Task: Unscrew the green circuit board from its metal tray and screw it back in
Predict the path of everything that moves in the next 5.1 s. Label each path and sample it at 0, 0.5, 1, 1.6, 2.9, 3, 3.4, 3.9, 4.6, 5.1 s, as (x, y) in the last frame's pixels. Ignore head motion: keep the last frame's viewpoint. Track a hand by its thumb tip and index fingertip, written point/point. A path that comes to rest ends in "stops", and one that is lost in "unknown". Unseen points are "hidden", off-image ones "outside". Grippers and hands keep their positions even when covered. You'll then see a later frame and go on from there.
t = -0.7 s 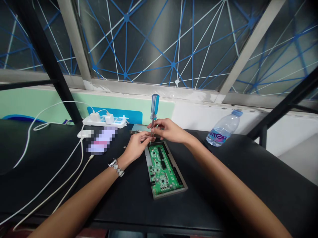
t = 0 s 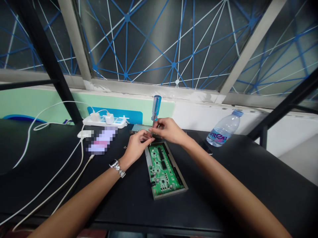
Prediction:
right hand: (151, 130)/(154, 132) (152, 130)/(149, 128) (152, 130)/(152, 131) (149, 129)/(152, 128) (149, 127)/(154, 128) (150, 128)/(151, 127) (150, 127)/(154, 129) (152, 128)/(153, 129) (153, 121)/(157, 121) (153, 122)/(156, 119)

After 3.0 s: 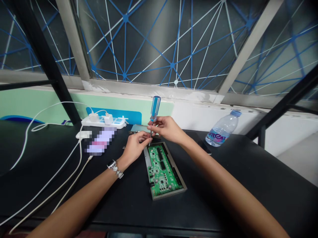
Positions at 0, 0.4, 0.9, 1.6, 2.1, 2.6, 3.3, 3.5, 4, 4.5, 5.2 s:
left hand: (152, 139)/(152, 138) (152, 139)/(155, 137) (151, 139)/(155, 137) (151, 138)/(155, 138) (151, 138)/(155, 138) (151, 139)/(156, 137) (151, 139)/(156, 136) (151, 139)/(155, 135) (146, 145)/(149, 146) (145, 144)/(149, 146) (124, 143)/(124, 144)
right hand: (148, 128)/(150, 127) (148, 127)/(152, 130) (151, 128)/(151, 129) (151, 121)/(156, 121) (151, 122)/(154, 119) (150, 120)/(157, 122) (151, 121)/(157, 121) (151, 120)/(158, 121) (150, 120)/(158, 121) (149, 120)/(158, 121) (156, 112)/(159, 115)

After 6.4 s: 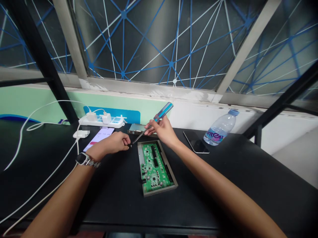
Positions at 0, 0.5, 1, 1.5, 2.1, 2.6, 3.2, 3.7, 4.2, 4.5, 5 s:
blue-handled screwdriver: (155, 120) (183, 131) (185, 133) (186, 134) (184, 130) (165, 114) (164, 116) stops
small silver screw: (131, 146) (149, 145) (150, 145) (150, 147) (152, 147) (157, 141) (157, 142) hidden hidden hidden hidden
left hand: (127, 148)/(129, 146) (149, 151)/(147, 147) (150, 148)/(150, 149) (150, 148)/(150, 149) (152, 148)/(152, 149) (160, 142)/(157, 143) (158, 143)/(157, 144) (160, 137)/(161, 136) (160, 136)/(161, 139) (160, 136)/(162, 140) (161, 137)/(160, 135)
right hand: (149, 119)/(156, 118) (177, 127)/(183, 129) (180, 129)/(186, 130) (180, 130)/(186, 132) (177, 127)/(181, 128) (161, 117)/(162, 113) (159, 120)/(161, 117) (158, 121)/(158, 116) (156, 126)/(156, 124) (158, 126)/(155, 126) (158, 126)/(160, 127)

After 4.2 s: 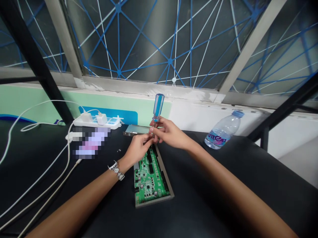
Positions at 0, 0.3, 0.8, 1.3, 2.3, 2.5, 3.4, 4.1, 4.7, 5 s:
right hand: (150, 129)/(151, 126) (153, 128)/(151, 128) (153, 129)/(156, 130) (154, 131)/(150, 128) (153, 131)/(150, 128) (153, 130)/(151, 129) (154, 130)/(152, 130) (152, 131)/(154, 128) (152, 130)/(155, 132) (151, 129)/(157, 130)

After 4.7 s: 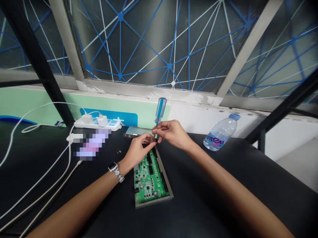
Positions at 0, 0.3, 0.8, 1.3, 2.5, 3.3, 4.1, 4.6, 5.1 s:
blue-handled screwdriver: (158, 121) (159, 121) (157, 121) (157, 121) (156, 121) (157, 123) (183, 106) (170, 115) (164, 119)
metal tray with green circuit board: (152, 177) (152, 177) (152, 177) (152, 177) (152, 177) (155, 176) (160, 179) (143, 182) (144, 173)
left hand: (156, 143)/(156, 140) (155, 141)/(157, 142) (155, 141)/(159, 141) (154, 141)/(158, 141) (154, 141)/(159, 140) (143, 146)/(146, 148) (160, 162)/(162, 150) (142, 162)/(146, 143) (138, 157)/(141, 145)
right hand: (152, 132)/(155, 134) (151, 130)/(157, 132) (150, 129)/(155, 132) (155, 124)/(158, 123) (155, 123)/(159, 123) (155, 125)/(161, 126) (183, 104)/(187, 106) (171, 111)/(174, 111) (161, 116)/(168, 115)

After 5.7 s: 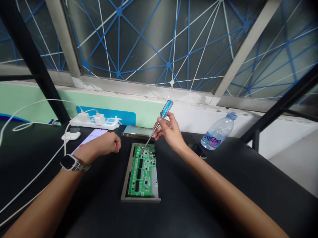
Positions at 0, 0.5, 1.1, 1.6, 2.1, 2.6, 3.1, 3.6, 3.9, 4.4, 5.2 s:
blue-handled screwdriver: (160, 121) (162, 121) (165, 120) (166, 120) (167, 119) (167, 118) (156, 111) (144, 113) (141, 116) stops
left hand: (115, 150)/(118, 151) (133, 144)/(132, 146) (138, 146)/(136, 148) (140, 147)/(138, 149) (140, 147)/(138, 149) (140, 147)/(138, 148) (140, 147)/(138, 149) (138, 141)/(138, 143) (138, 142)/(138, 145) (138, 142)/(138, 145) (142, 135)/(143, 135)
right hand: (157, 118)/(162, 117) (158, 117)/(166, 117) (162, 115)/(171, 117) (163, 114)/(172, 115) (164, 113)/(173, 115) (164, 113)/(173, 115) (152, 108)/(158, 106) (138, 113)/(142, 107) (136, 116)/(140, 109) (136, 117)/(138, 111) (134, 119)/(139, 113)

